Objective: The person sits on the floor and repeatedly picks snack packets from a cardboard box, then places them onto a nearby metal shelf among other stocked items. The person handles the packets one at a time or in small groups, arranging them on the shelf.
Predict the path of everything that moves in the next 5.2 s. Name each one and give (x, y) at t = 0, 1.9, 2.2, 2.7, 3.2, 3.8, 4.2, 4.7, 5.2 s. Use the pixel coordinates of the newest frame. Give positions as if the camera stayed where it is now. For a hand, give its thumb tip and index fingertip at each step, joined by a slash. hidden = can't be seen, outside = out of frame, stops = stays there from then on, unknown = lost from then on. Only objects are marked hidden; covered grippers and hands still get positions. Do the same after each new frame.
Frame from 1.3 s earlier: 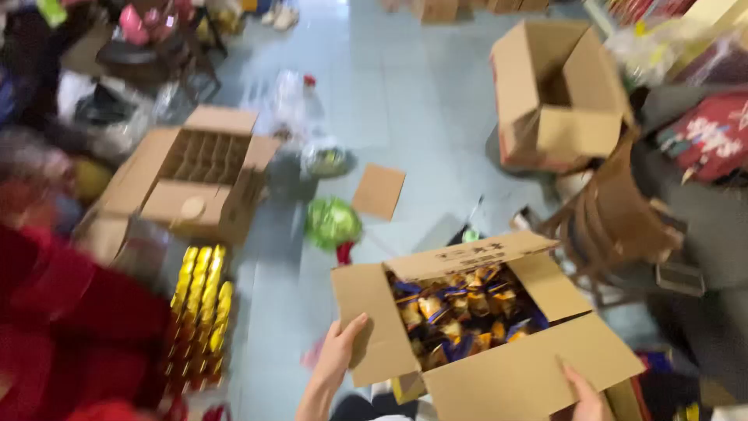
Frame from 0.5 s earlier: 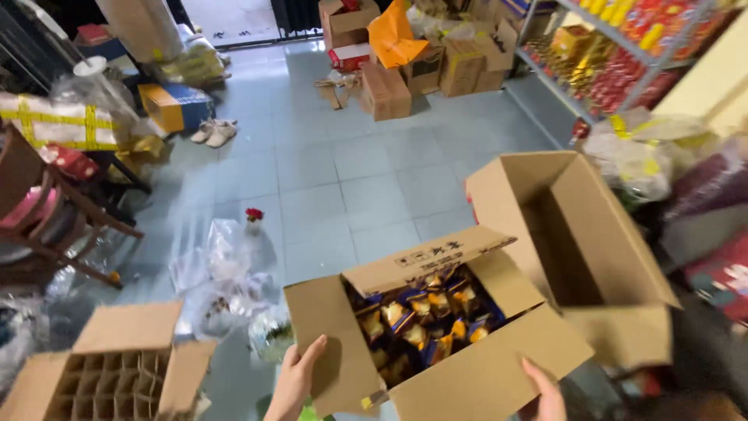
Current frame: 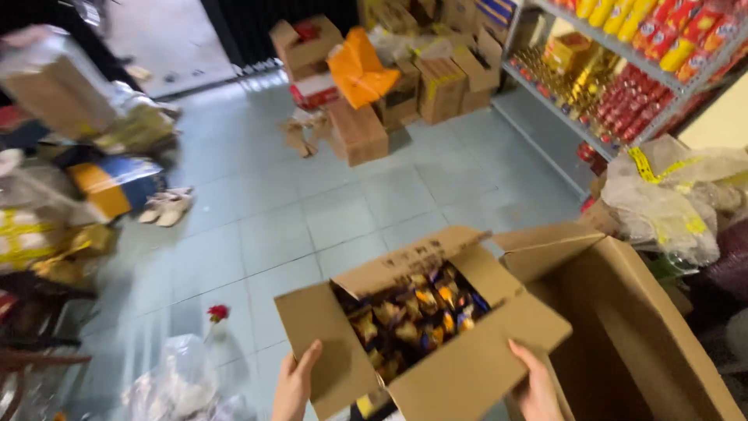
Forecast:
open cardboard box of snack packets: (418, 322) (484, 118) (488, 104) (483, 107) (487, 115) stops
blue and gold snack packet: hidden hidden hidden hidden hidden (504, 114) (503, 107) (560, 81) (574, 86)
left hand: (317, 345)/(324, 342) (454, 118)/(453, 120) (474, 107)/(474, 104) (472, 113)/(473, 95) (466, 115)/(471, 99) (468, 120)/(471, 105) (475, 109)/(474, 100) (484, 104)/(483, 96) (482, 103)/(482, 92)
right hand: (512, 343)/(509, 336) (508, 144)/(510, 144) (512, 121)/(522, 119) (498, 118)/(503, 113) (516, 114)/(525, 115) (500, 114)/(507, 117) (502, 108)/(505, 109) (563, 80)/(564, 83) (557, 88)/(557, 87)

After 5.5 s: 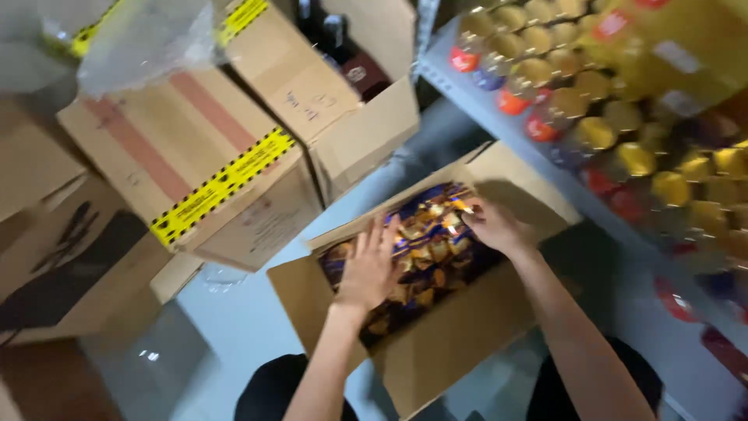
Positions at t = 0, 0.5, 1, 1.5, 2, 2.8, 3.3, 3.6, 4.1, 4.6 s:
blue and gold snack packet: hidden (461, 219) (663, 228) hidden hidden hidden hidden outside stops
blue and gold snack packet: hidden hidden (447, 224) outside (721, 140) hidden hidden (740, 163) stops
blue and gold snack packet: hidden hidden hidden hidden hidden (429, 217) (601, 277) outside outside hidden
blue and gold snack packet: hidden hidden hidden hidden hidden hidden (419, 227) (731, 250) outside hidden
left hand: (402, 268)/(395, 218) (441, 278)/(439, 254) (458, 239)/(459, 222) (718, 220)/outside (743, 225)/outside (409, 233)/(395, 229) (438, 239)/(436, 238) (739, 221)/(740, 210) outside (398, 247)/(412, 211)
right hand: (461, 218)/(464, 204) (457, 226)/(470, 220) (652, 231)/(671, 225) outside outside (427, 226)/(433, 227) (613, 296)/(603, 297) outside outside (515, 311)/(510, 286)

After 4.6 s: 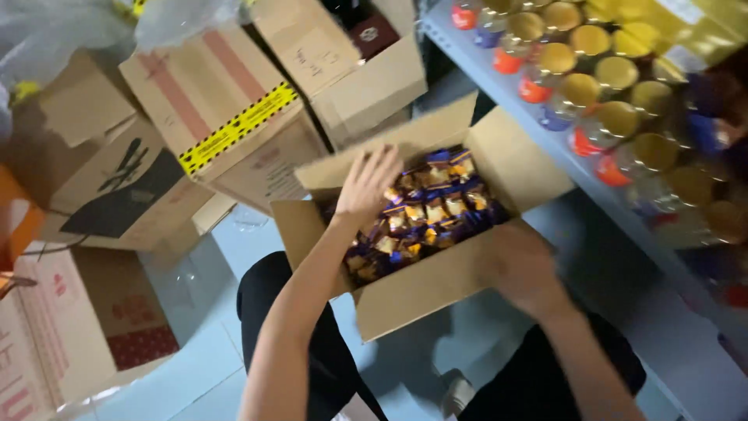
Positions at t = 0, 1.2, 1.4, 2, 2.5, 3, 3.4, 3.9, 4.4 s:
blue and gold snack packet: hidden (378, 235) (408, 229) outside outside stops
blue and gold snack packet: hidden (355, 221) (352, 224) (376, 227) (684, 176) (732, 160) hidden hidden hidden
blue and gold snack packet: hidden hidden hidden hidden hidden hidden hidden (391, 234) (592, 232)
blue and gold snack packet: hidden hidden hidden hidden hidden hidden hidden (367, 209) (475, 204)
left hand: (391, 199)/(402, 165) (362, 248)/(360, 227) (366, 249)/(360, 239) (387, 238)/(373, 239) (652, 156)/(644, 163) (571, 201)/(578, 184) (369, 216)/(362, 206) (365, 217)/(358, 214) (483, 195)/(482, 184)
right hand: (485, 264)/(487, 241) (373, 247)/(384, 229) (398, 241)/(415, 232) outside outside (675, 205)/(684, 188) (412, 231)/(411, 222) (372, 259)/(386, 252) (603, 244)/(626, 232)

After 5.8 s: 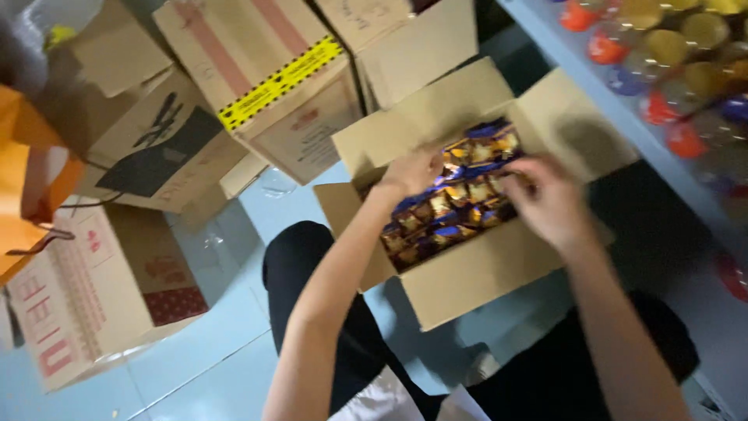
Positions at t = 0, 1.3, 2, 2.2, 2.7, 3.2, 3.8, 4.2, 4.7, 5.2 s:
blue and gold snack packet: hidden (532, 160) outside outside hidden hidden outside outside outside hidden
blue and gold snack packet: hidden hidden hidden hidden hidden (458, 194) outside outside outside hidden
blue and gold snack packet: hidden hidden hidden hidden hidden (397, 185) (505, 144) (676, 83) outside outside
left hand: (435, 165)/(439, 163) (529, 161)/(526, 156) outside outside (418, 183)/(401, 180) (389, 208)/(398, 181) (518, 154)/(497, 157) (684, 99)/(673, 76) (744, 23)/(741, 16) outside/(740, 21)
right hand: (510, 179)/(512, 168) outside outside outside (549, 207)/(548, 198) (453, 201)/(466, 184) outside outside outside outside

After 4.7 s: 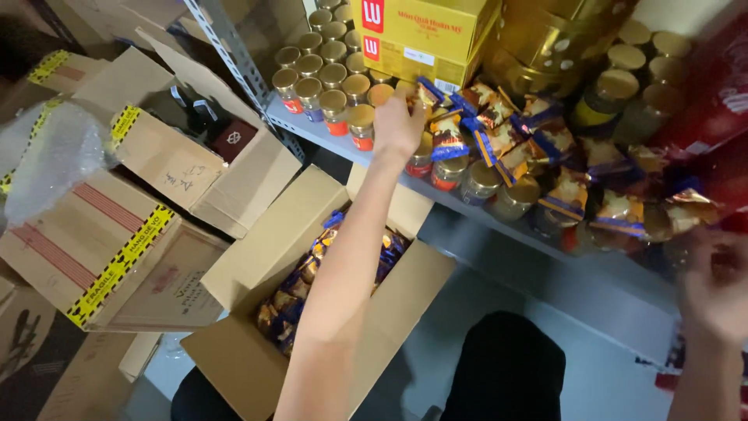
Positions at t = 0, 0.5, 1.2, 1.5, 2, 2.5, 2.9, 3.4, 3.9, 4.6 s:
blue and gold snack packet: hidden hidden hidden (304, 291) (349, 225) (387, 89) (353, 106) hidden hidden hidden
blue and gold snack packet: hidden hidden hidden hidden (309, 307) (293, 297) (324, 245) (387, 78) hidden hidden
blue and gold snack packet: hidden hidden hidden hidden hidden hidden hidden hidden (330, 221) (328, 259)
left hand: (416, 102)/(416, 97) (411, 112)/(407, 104) (308, 288)/(306, 284) (292, 320)/(295, 299) (333, 325)/(317, 302) (300, 290)/(293, 284) (320, 225)/(331, 228) (288, 301)/(288, 297) (290, 320)/(286, 302) (251, 284)/(258, 276)
right hand: (702, 232)/(699, 240) (534, 157)/(540, 183) (337, 267)/(339, 261) (317, 301)/(322, 279) (365, 239)/(378, 228) (385, 80)/(431, 79) (314, 268)/(296, 227) (353, 104)/(378, 79) (314, 233)/(344, 207) (319, 265)/(323, 257)

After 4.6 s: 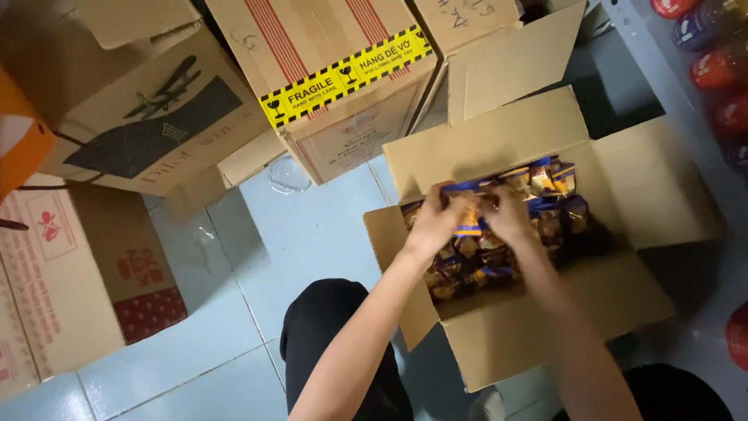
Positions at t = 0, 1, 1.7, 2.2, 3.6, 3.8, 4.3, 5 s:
blue and gold snack packet: (493, 199) (725, 111) outside outside hidden hidden hidden hidden
blue and gold snack packet: (465, 213) (520, 178) outside outside hidden hidden hidden hidden
blue and gold snack packet: hidden hidden hidden hidden hidden hidden (556, 221) (602, 194)
left hand: (471, 199)/(461, 187) (529, 163)/(534, 161) outside outside (708, 99)/(708, 92) (578, 205)/(580, 207) (514, 216)/(523, 202) (552, 178)/(545, 178)
right hand: (481, 200)/(486, 193) (733, 102)/(730, 123) outside outside (657, 231)/(648, 219) (558, 254)/(561, 250) (549, 227)/(552, 227) (599, 189)/(604, 174)

